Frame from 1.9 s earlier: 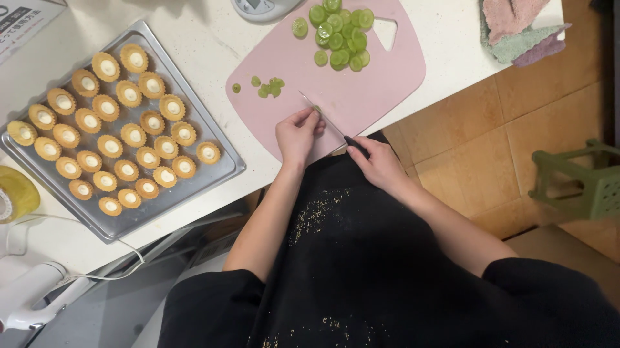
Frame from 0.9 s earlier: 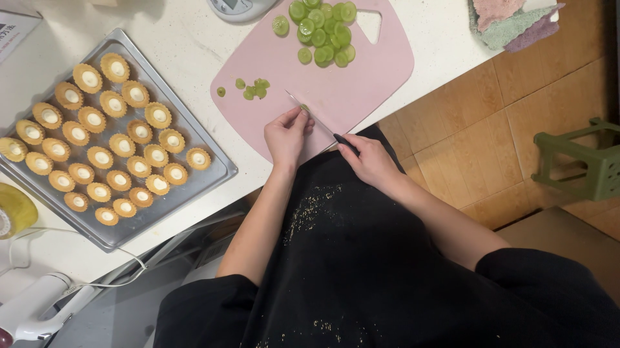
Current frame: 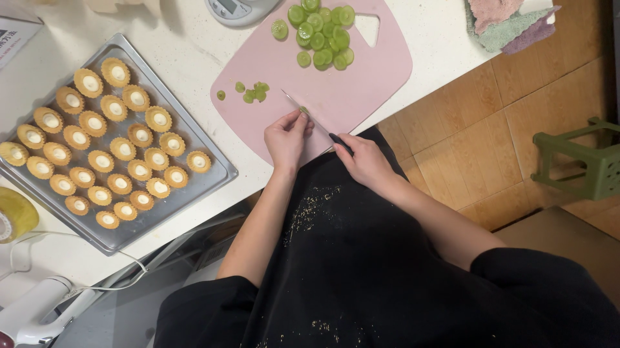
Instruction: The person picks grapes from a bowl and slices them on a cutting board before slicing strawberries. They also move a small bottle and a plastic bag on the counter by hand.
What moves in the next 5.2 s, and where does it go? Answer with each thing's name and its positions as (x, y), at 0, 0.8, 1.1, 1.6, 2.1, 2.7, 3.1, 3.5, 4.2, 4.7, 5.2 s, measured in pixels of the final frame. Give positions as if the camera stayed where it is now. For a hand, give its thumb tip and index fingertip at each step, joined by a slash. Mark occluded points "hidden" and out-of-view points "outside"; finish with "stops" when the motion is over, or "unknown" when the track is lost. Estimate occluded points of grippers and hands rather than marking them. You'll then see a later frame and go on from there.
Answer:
black-handled knife: (323, 130) (370, 149) (384, 124) (423, 69) (424, 56) (422, 53) (422, 69) (418, 78) (398, 82) (401, 85) (383, 78)
green grape piece: (303, 111) (303, 110) (320, 89) hidden hidden hidden hidden hidden hidden hidden hidden
bunch of small grape end scraps: (255, 93) (255, 93) (255, 93) (255, 93) (255, 93) (260, 102) (259, 97) (257, 93) (270, 91) (278, 88) (276, 85)
left hand: (304, 114)/(304, 111) (297, 113)/(303, 111) (311, 95)/(312, 93) (306, 122)/(304, 118) (264, 119)/(224, 116) (272, 115)/(240, 107) (270, 97)/(263, 101) (236, 91)/(242, 96) (270, 113)/(262, 92) (273, 100)/(270, 92) (266, 94)/(263, 81)
right hand: (335, 146)/(337, 138) (382, 165)/(383, 155) (398, 148)/(396, 140) (437, 97)/(433, 89) (440, 79)/(436, 71) (442, 78)/(437, 69) (438, 94)/(434, 87) (432, 108)/(429, 101) (411, 107)/(411, 100) (413, 109)/(412, 102) (396, 101)/(396, 93)

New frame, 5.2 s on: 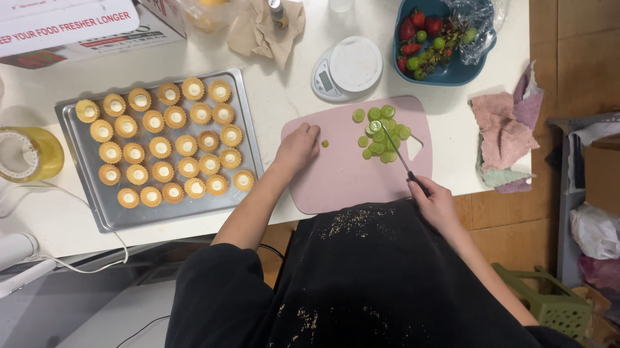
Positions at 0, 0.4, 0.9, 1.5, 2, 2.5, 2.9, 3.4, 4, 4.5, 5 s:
black-handled knife: (405, 165) (412, 172) (412, 179) (405, 180) (405, 169) (403, 165) (404, 167) (406, 170) (411, 176) (405, 173) (409, 176)
bunch of small grape end scraps: (318, 142) (319, 139) (321, 136) hidden hidden (266, 42) (273, 34) stops
left hand: (314, 143)/(316, 133) (314, 143)/(312, 138) (325, 142)/(326, 130) (328, 144)/(326, 138) (324, 148)/(324, 147) (277, 50)/(274, 44) (261, 31)/(268, 15) (263, 34)/(269, 16) (265, 62)/(268, 52) (311, 159)/(314, 154) (327, 57)/(328, 39)
right hand: (411, 185)/(410, 180) (417, 191)/(416, 188) (417, 198)/(416, 193) (411, 199)/(409, 195) (409, 189)/(408, 185) (407, 185)/(405, 182) (408, 186)/(405, 183) (410, 191)/(407, 188) (413, 195)/(411, 192) (409, 192)/(407, 188) (414, 196)/(410, 192)

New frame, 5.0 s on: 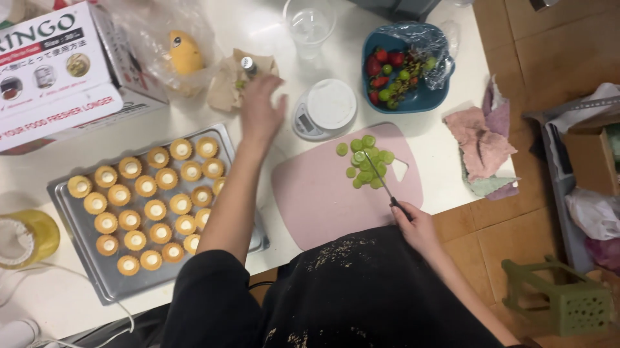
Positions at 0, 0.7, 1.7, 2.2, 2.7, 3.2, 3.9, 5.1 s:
black-handled knife: (387, 190) (421, 183) (349, 201) (324, 229) (326, 224) (325, 222) (345, 233) (343, 199)
red strawberry: (381, 55) hidden (303, 197) (298, 207) (300, 203) (302, 202) (301, 203) (313, 207)
leafy strawberry top: hidden hidden hidden hidden hidden (309, 197) (322, 209) (237, 90)
left hand: (284, 98)/(282, 83) (374, 64)/(372, 61) (314, 202)/(300, 191) (301, 214)/(295, 205) (302, 212)/(296, 203) (302, 209)/(296, 201) (303, 209)/(296, 201) (239, 135)/(238, 120)
right hand: (394, 210)/(392, 205) (425, 203)/(418, 200) (365, 213)/(357, 217) (332, 241)/(331, 237) (333, 238)/(333, 234) (333, 233)/(333, 229) (353, 243)/(352, 235) (354, 212)/(354, 205)

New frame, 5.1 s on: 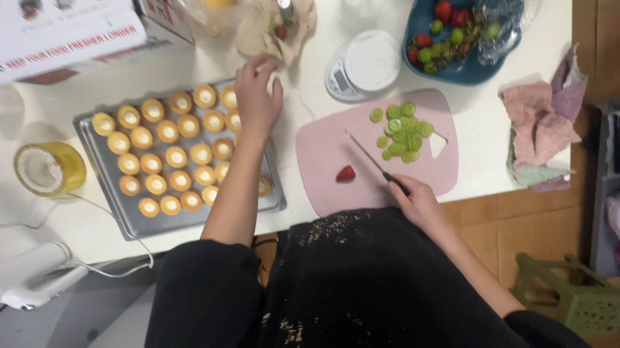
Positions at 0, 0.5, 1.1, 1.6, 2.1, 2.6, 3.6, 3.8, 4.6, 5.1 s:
black-handled knife: (380, 169) (359, 181) (355, 186) (359, 187) (359, 187) (353, 191) (345, 183) (351, 191) (352, 193) (346, 185)
red strawberry: (346, 174) (331, 166) stops
left hand: (277, 86)/(278, 69) (336, 171)/(330, 157) (333, 172)/(328, 160) (301, 163)/(305, 152) (325, 175)/(322, 161) (332, 170)/(330, 162) (332, 171)/(328, 164) stops
right hand: (390, 184)/(390, 177) (369, 193)/(363, 196) (362, 198)/(356, 198) (367, 200)/(359, 201) (366, 202)/(359, 202) (359, 203)/(355, 202) (352, 196)/(352, 191) (358, 204)/(357, 199) (359, 205)/(358, 200) (354, 198)/(354, 192)

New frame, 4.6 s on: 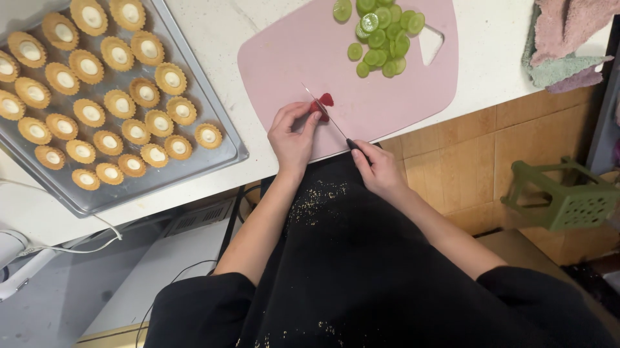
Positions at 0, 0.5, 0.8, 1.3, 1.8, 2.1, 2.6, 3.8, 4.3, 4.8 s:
black-handled knife: (344, 136) (336, 127) (367, 154) (360, 135) (341, 138) (342, 139) (343, 137) (353, 140) (357, 141) (345, 143)
dark red strawberry slice: hidden hidden (337, 122) (345, 76) stops
right hand: (355, 151)/(352, 143) (348, 143)/(347, 135) (379, 169)/(378, 161) (369, 153)/(364, 142) (352, 154)/(350, 145) (352, 155)/(351, 145) (354, 152)/(353, 144) (363, 157)/(362, 149) (366, 158)/(362, 153) (356, 159)/(355, 147)

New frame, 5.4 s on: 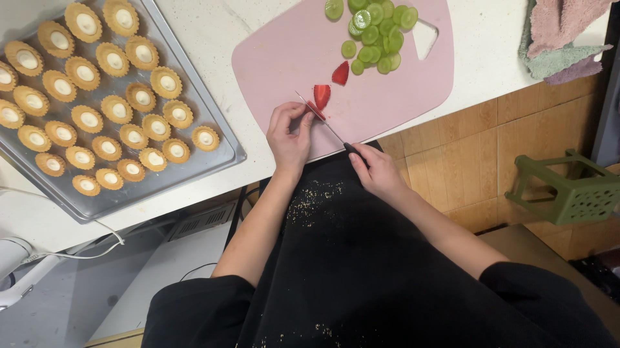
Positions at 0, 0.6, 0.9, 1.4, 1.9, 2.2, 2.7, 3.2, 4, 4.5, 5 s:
black-handled knife: (341, 140) (358, 151) (373, 160) (344, 141) (344, 140) (347, 141) (364, 129) (371, 133) (338, 135) (337, 133) (360, 147)
pale-centred strawberry slice: (322, 96) (322, 96) (322, 96) (322, 96) (322, 96) (322, 96) (322, 96) (329, 92) (333, 87) stops
thin strawberry slice: hidden hidden hidden hidden hidden (318, 112) (322, 98) stops
left hand: (311, 113)/(303, 112) (311, 112)/(302, 112) (310, 113)/(303, 110) (310, 112)/(303, 109) (312, 113)/(303, 112) (311, 113)/(302, 111) (313, 115)/(311, 100) (313, 114)/(303, 95) (309, 112)/(302, 110) stops
right hand: (351, 156)/(351, 145) (368, 166)/(367, 156) (383, 175)/(382, 165) (356, 158)/(354, 148) (354, 155)/(353, 146) (358, 156)/(357, 150) (378, 145)/(370, 149) (381, 149)/(375, 148) (350, 150)/(348, 141) (350, 150)/(350, 140) (366, 161)/(366, 151)

